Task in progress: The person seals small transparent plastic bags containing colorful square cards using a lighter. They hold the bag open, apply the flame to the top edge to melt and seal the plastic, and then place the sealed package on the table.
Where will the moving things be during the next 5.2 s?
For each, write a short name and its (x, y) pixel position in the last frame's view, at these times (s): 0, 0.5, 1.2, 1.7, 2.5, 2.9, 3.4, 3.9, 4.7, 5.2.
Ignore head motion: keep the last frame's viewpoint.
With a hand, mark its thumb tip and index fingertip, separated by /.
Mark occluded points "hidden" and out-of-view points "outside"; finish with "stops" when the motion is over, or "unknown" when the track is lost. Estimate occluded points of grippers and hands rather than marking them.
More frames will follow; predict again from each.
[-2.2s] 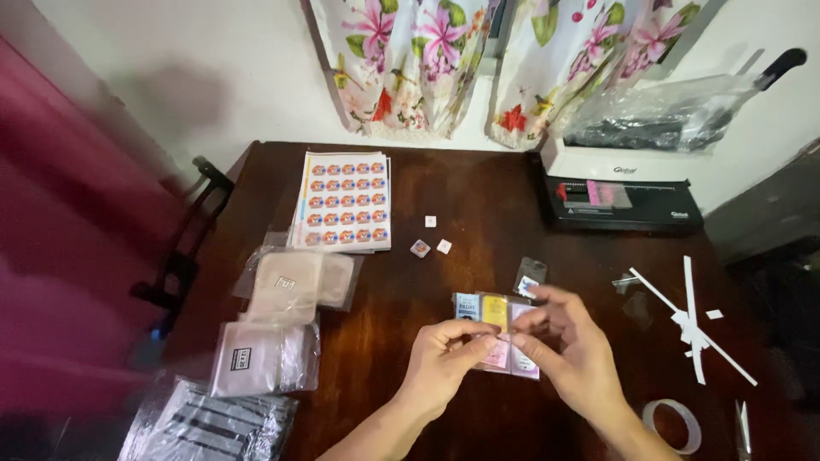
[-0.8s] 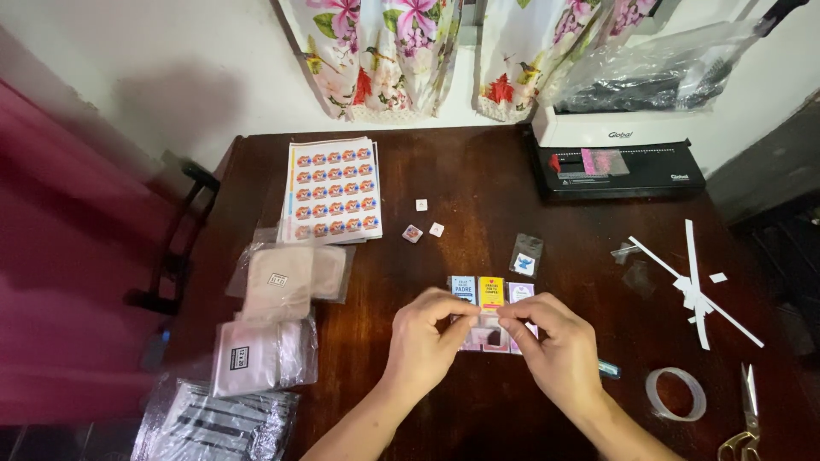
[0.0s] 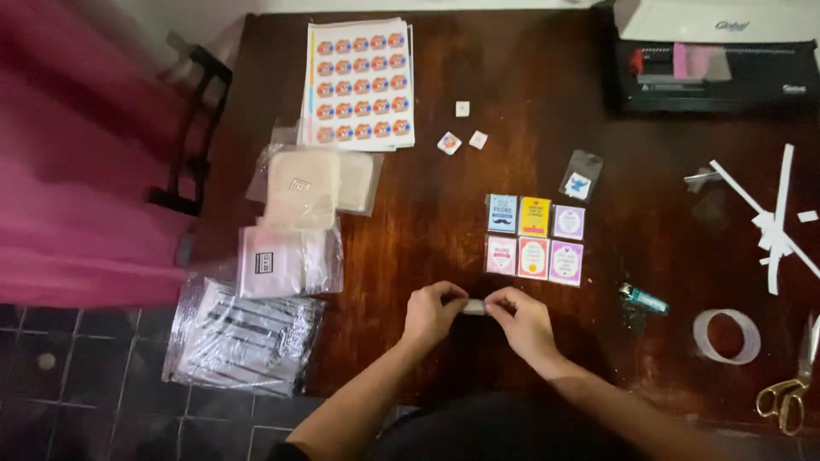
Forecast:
small clear plastic bag with pink card: (474, 307) (473, 309) (472, 312) (484, 302) (602, 332) (616, 339) (614, 324) (614, 335) (613, 341) (615, 343)
gold-handled scissors: (797, 382) (797, 382) (797, 382) (797, 382) (807, 368) (789, 375) (761, 388) (657, 373) (666, 372) (659, 369)
left hand: (463, 302)/(462, 295) (460, 307)/(457, 302) (458, 307)/(455, 303) (476, 305)/(468, 282) (579, 333)/(620, 289) (581, 339)/(635, 299) (577, 332)/(632, 283) (573, 342)/(637, 293) stops
right hand: (488, 307)/(490, 300) (485, 313)/(490, 308) (481, 315)/(487, 313) (501, 306)/(507, 300) (752, 384)/(787, 391) (753, 402)/(797, 422) (746, 401)/(756, 397) (708, 428)/(718, 420) (716, 438)/(737, 432) (708, 432)/(729, 426)

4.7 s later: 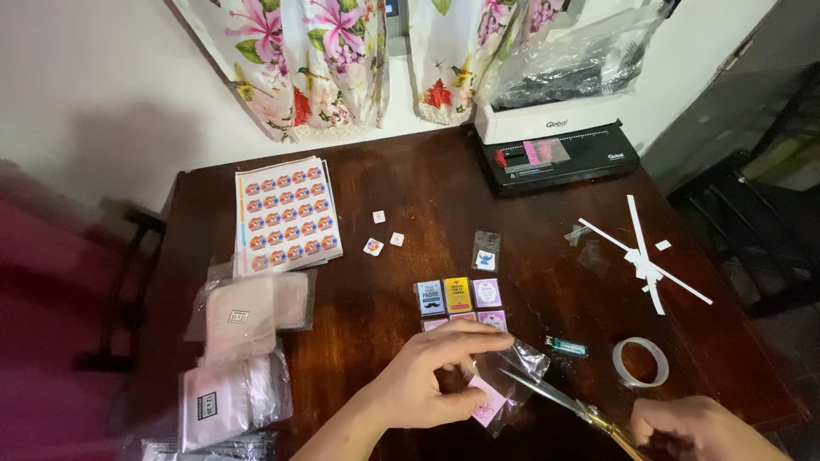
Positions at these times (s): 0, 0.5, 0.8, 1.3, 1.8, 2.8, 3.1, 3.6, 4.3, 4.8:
small clear plastic bag with pink card: (502, 388) (504, 389) (504, 387) (509, 394) (514, 397) (519, 394) (541, 329) (602, 312) (452, 317) (406, 334)
gold-handled scissors: (580, 410) (582, 410) (582, 405) (581, 407) (581, 409) (588, 408) (667, 374) (686, 332) (645, 327) (645, 327)
left hand: (477, 400)/(506, 342) (480, 400)/(507, 342) (483, 398)/(507, 341) (488, 404)/(514, 348) (491, 409)/(518, 350) (496, 408)/(522, 347) (523, 332)/(545, 288) (590, 315)/(605, 271) (453, 315)/(424, 277) (396, 334)/(376, 306)
right hand: outside/(655, 450) (640, 460)/(654, 448) outside/(663, 455) outside/(648, 452) outside/(660, 458) (636, 460)/(650, 452) (664, 418)/(686, 415) (666, 346)/(671, 340) (519, 277)/(514, 270) (415, 329)/(415, 326)

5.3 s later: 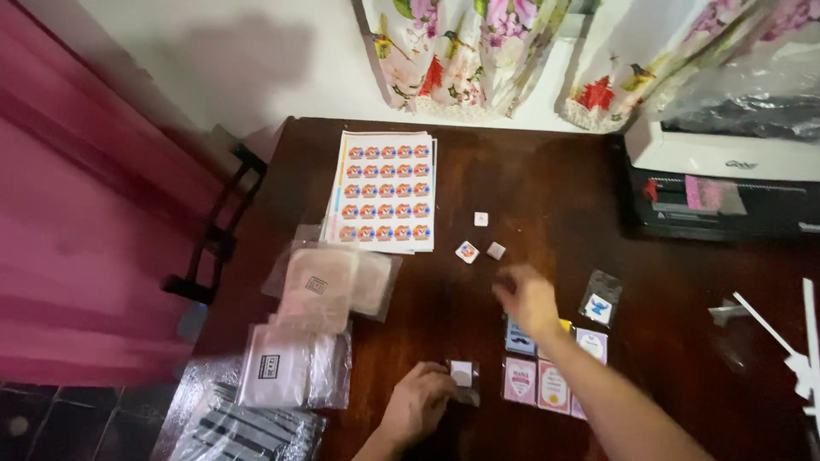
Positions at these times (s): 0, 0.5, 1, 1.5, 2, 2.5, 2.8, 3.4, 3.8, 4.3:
small stack of white square stickers: (496, 251) (491, 283) (520, 371) (532, 426) (532, 460) outside (524, 430) (516, 417) (526, 431) (523, 432)
left hand: (444, 400)/(454, 392) (460, 342)/(461, 332) (520, 381)/(518, 370) (526, 454)/(532, 416) outside/(534, 451) outside (523, 455)/(520, 426) (512, 441)/(512, 411) (527, 460)/(526, 428) outside/(525, 426)
right hand: (499, 286)/(502, 275) (491, 292)/(491, 275) (537, 375)/(542, 358) (552, 444)/(554, 415) outside outside outside outside outside/(555, 441) (534, 438)/(544, 432)

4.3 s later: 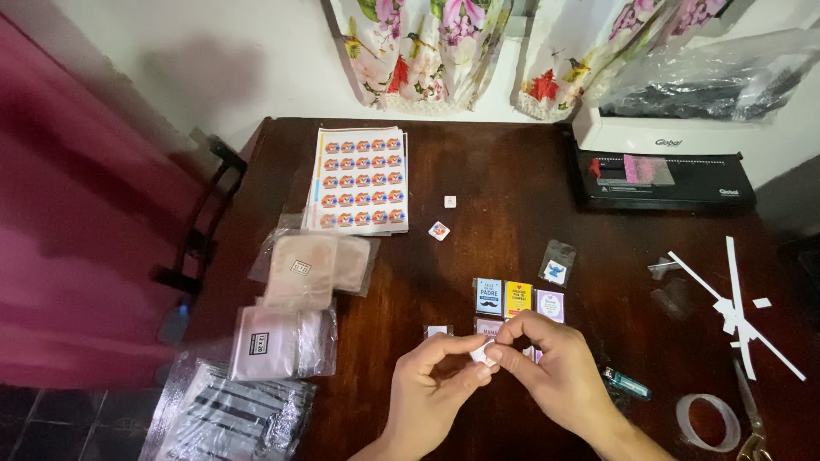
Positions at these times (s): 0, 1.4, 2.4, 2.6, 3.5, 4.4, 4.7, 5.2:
small stack of white square stickers: (484, 353) (470, 325) (467, 331) (460, 328) (456, 324) (440, 317) (446, 319) (456, 335)
small white square sticker: hidden hidden (494, 315) (484, 267) (470, 278) stops
left hand: (484, 367)/(483, 340) (472, 341)/(464, 315) (465, 345)/(462, 318) (458, 343)/(456, 318) (458, 341)/(451, 315) (434, 330)/(430, 308) (440, 333)/(438, 310) (448, 344)/(451, 324)
right hand: (492, 351)/(500, 347) (484, 337)/(491, 323) (498, 315)/(502, 315) (484, 265)/(490, 248) (469, 334)/(476, 324) (460, 334)/(469, 316) (460, 339)/(466, 327) (476, 329)/(481, 318)

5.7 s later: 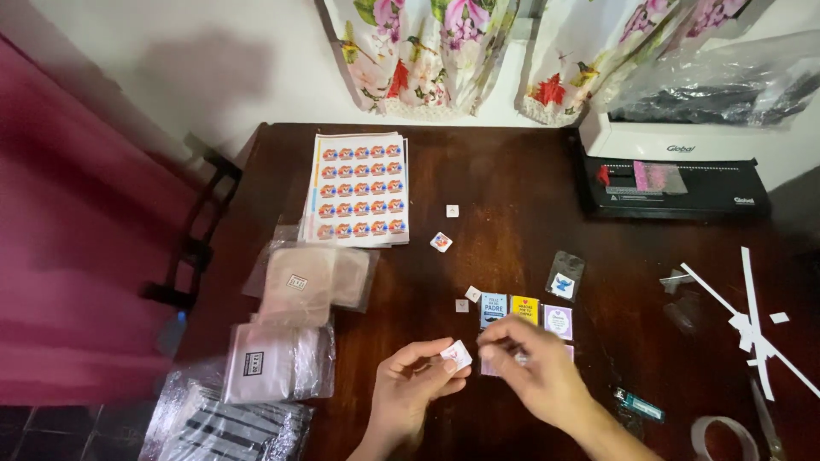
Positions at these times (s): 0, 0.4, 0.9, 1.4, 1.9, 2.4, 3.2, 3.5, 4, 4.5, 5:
small stack of white square stickers: (456, 356) (472, 275) (481, 252) stops
small white square sticker: (473, 295) (473, 295) (473, 295) (461, 286) (490, 371) outside outside outside (582, 430) (577, 430) (583, 434)
left hand: (450, 362)/(453, 343) (441, 309)/(436, 285) (425, 394)/(427, 369) (430, 380)/(429, 367) (480, 372)/(477, 363) (547, 460)/(544, 431) outside outside/(600, 453) (568, 442)/(574, 422) (576, 445)/(574, 416) (576, 452)/(578, 424)
right hand: (487, 348)/(488, 341) (478, 277)/(476, 268) (465, 348)/(467, 340) (459, 287)/(469, 286) (496, 387)/(502, 369) (555, 456)/(566, 434) outside/(617, 456) (583, 451)/(586, 445) (570, 422)/(560, 417) (570, 412)/(564, 409) (571, 416)/(572, 414)

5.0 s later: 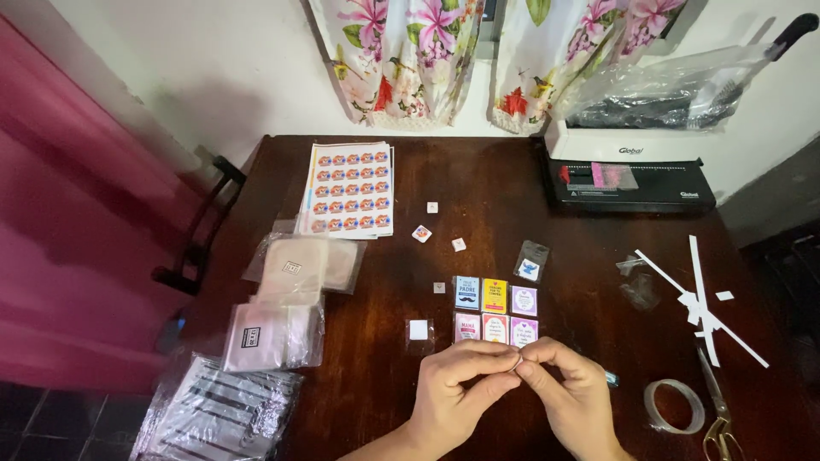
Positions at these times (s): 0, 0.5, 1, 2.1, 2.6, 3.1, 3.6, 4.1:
left hand: (514, 380)/(514, 357) (516, 379)/(515, 356) (519, 384)/(518, 360) (499, 365)/(505, 354) (513, 381)/(516, 359) stops

